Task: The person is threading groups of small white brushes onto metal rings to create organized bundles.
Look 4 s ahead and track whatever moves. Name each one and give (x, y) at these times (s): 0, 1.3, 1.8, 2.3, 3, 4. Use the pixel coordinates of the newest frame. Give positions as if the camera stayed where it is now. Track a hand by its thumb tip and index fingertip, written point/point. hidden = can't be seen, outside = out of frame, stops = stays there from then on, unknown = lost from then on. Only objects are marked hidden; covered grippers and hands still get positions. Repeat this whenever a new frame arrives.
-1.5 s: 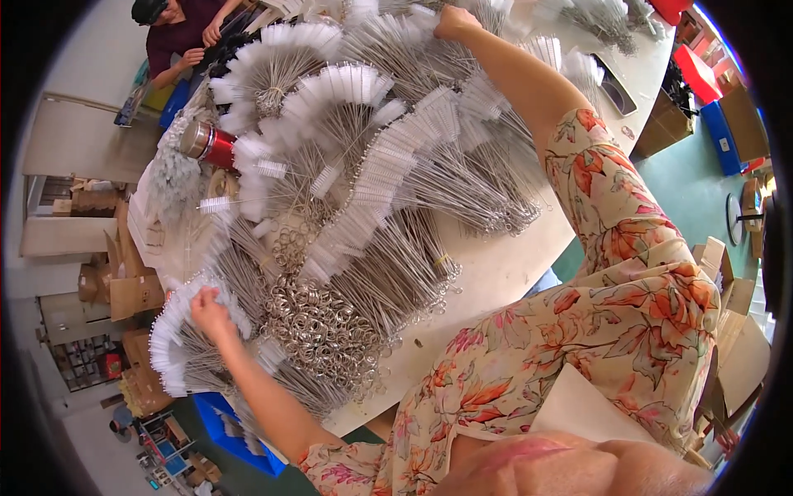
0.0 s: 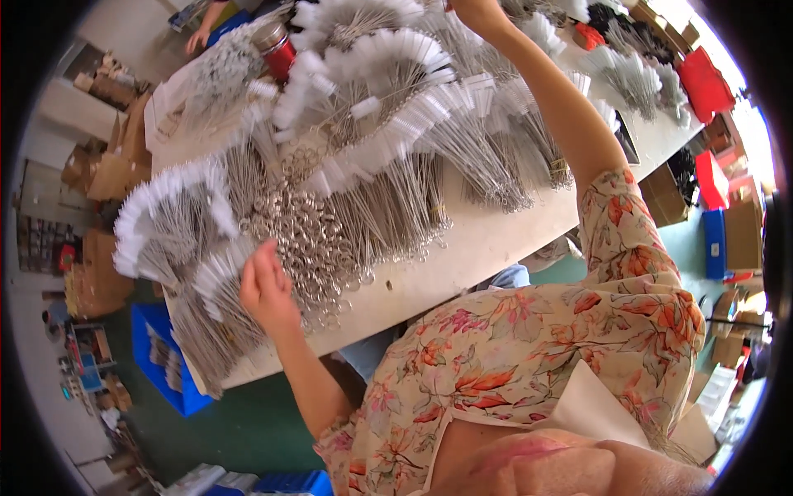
small bunch of white wire brushes: hidden (450, 287) (511, 213) (416, 241) (435, 208) (441, 244)
metal ring: hidden hidden hidden (334, 253) (331, 275) (356, 281)
left hand: (260, 254)/(269, 240) (399, 290)/(390, 283) (332, 227)/(331, 222) (320, 246)/(321, 241) (331, 283)/(320, 260) (316, 286)/(310, 269)
right hand: outside (401, 285)/(409, 294) (444, 251)/(443, 249) (349, 265)/(342, 257) (362, 282)/(352, 278) (366, 281)/(367, 279)

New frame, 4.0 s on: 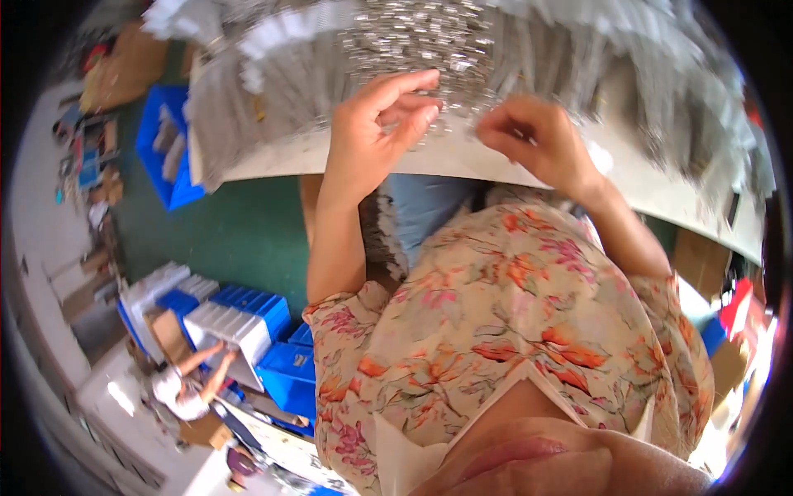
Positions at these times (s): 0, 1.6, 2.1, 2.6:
small bunch of white wire brushes: (570, 146) (528, 143) stops
metal ring: (476, 129) (491, 150) stops
left hand: (418, 106)/(420, 79) (270, 74)/(263, 79) (269, 60)/(264, 59) (279, 23)/(279, 14)
right hand: (488, 136)/(489, 134) (562, 24)/(568, 25) (669, 70)/(669, 68) (713, 72)/(716, 76)

